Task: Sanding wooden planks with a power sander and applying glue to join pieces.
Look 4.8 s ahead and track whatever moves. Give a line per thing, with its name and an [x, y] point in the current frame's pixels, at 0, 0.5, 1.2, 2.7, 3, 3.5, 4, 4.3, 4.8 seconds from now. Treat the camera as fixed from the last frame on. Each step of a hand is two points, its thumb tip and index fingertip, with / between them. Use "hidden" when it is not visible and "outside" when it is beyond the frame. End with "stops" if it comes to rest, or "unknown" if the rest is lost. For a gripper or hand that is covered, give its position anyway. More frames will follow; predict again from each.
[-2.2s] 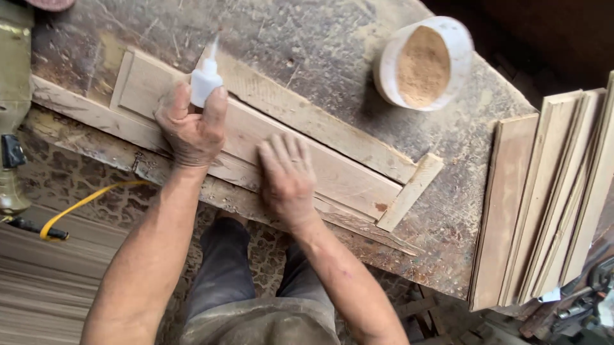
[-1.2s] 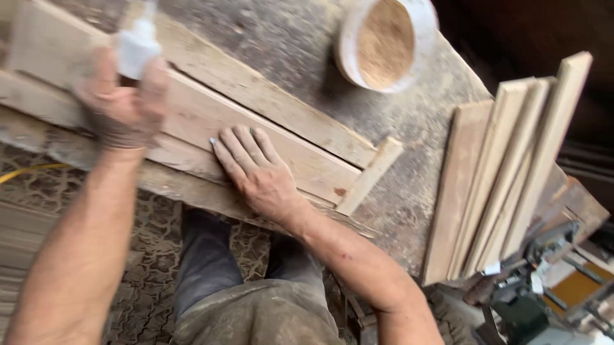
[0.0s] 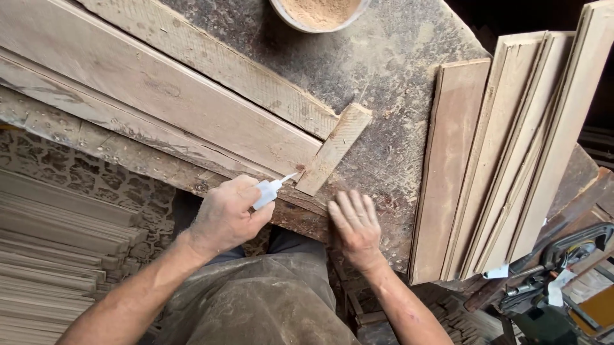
small white glue bottle: [267, 193] [262, 186] [164, 127] [412, 207] stops
olive-green power sander with yellow disc: outside outside outside outside outside outside [137, 202] [228, 199] [260, 216]
small light-blue sandpaper piece: [331, 194] [368, 218] [384, 236] [391, 242] stops
left hand: [273, 204]/[260, 202] [265, 198]/[254, 197] [144, 133]/[134, 142] outside outside outside [128, 258]/[146, 242] [165, 241]/[172, 234] [190, 252]/[192, 241]
right hand: [331, 216]/[328, 199] [368, 220]/[379, 197] [367, 248]/[398, 227] [375, 218]/[392, 222] [139, 176]/[162, 150] outside [111, 230]/[130, 196] [196, 232]/[207, 196] [233, 243]/[243, 205]

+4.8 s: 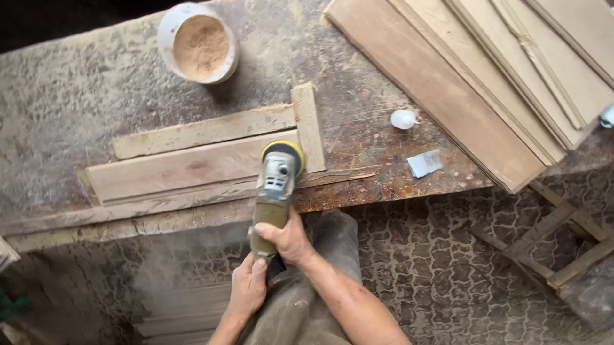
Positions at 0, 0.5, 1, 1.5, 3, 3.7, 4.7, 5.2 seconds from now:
olive-green power sander with yellow disc: [272, 203] [263, 202] [257, 196] [184, 206] [182, 201] [140, 218] [116, 230] [157, 231]
left hand: [263, 260]/[268, 256] [256, 257]/[264, 249] [255, 250]/[261, 247] [198, 255]/[208, 253] [197, 250]/[208, 252] [164, 264]/[184, 259] [149, 275]/[167, 268] [179, 275]/[196, 269]
right hand: [258, 227]/[261, 203] [249, 226]/[256, 203] [243, 220]/[245, 200] [183, 225]/[187, 217] [187, 219]/[193, 213] [137, 239]/[148, 217] [119, 249]/[131, 236] [152, 252]/[164, 232]

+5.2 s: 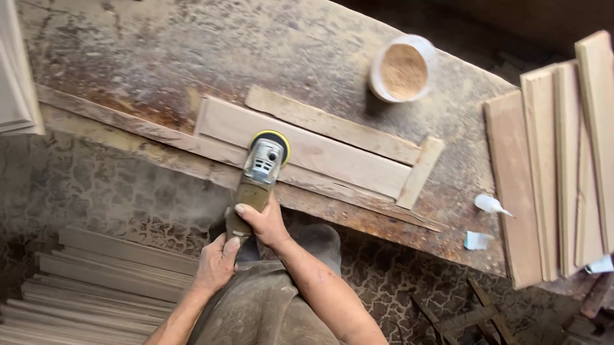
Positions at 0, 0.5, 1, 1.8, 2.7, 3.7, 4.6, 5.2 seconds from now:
olive-green power sander with yellow disc: [254, 190] [363, 216] [229, 182] [213, 188] [249, 192] [369, 215] [200, 280] [177, 279]
pale wooden plank with a knot: [303, 149] [303, 149] [303, 149] [303, 149] [303, 149] [303, 149] [287, 140] [283, 141]
left hand: [235, 237]/[240, 237] [333, 253]/[318, 247] [213, 233]/[217, 230] [202, 239]/[211, 242] [225, 238]/[229, 230] [347, 258]/[336, 254] [228, 307]/[215, 289] [192, 310]/[201, 303]
right hand: [238, 207]/[244, 190] [354, 229]/[344, 215] [214, 200]/[215, 194] [200, 207]/[213, 186] [233, 209]/[234, 203] [364, 229]/[355, 219] [327, 168]/[344, 142] [317, 176]/[337, 174]

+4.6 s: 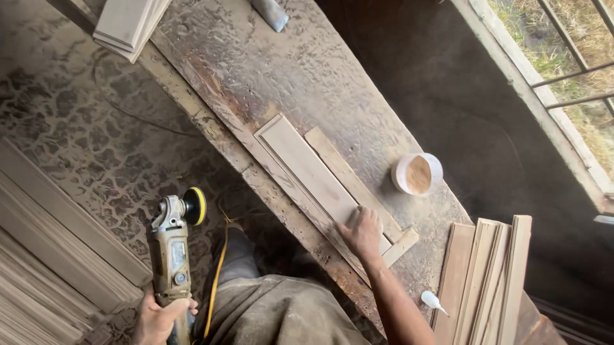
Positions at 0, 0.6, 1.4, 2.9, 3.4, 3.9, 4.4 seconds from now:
olive-green power sander with yellow disc: [173, 259] [146, 247] [192, 284] [208, 263] [147, 305] [129, 266] [164, 241]
pale wooden plank with a knot: [319, 182] [319, 179] [301, 146] [306, 150] [303, 150] [290, 142] [290, 142]
left hand: [186, 298]/[179, 275] [147, 285]/[155, 283] [199, 332]/[217, 314] [222, 301]/[233, 280] [168, 320]/[183, 325] [147, 313]/[134, 292] [182, 291]/[158, 273]
right hand: [339, 219]/[361, 207] [336, 220]/[348, 227] [258, 203]/[255, 204] [258, 203]/[255, 205] [301, 172]/[297, 178] [245, 204]/[244, 214] [150, 262]/[150, 252]

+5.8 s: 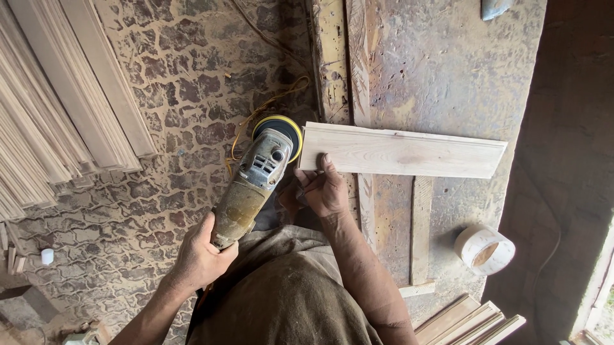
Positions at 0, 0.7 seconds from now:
olive-green power sander with yellow disc: [248, 194] [221, 185]
left hand: [235, 239]/[222, 217] [214, 234]/[200, 206]

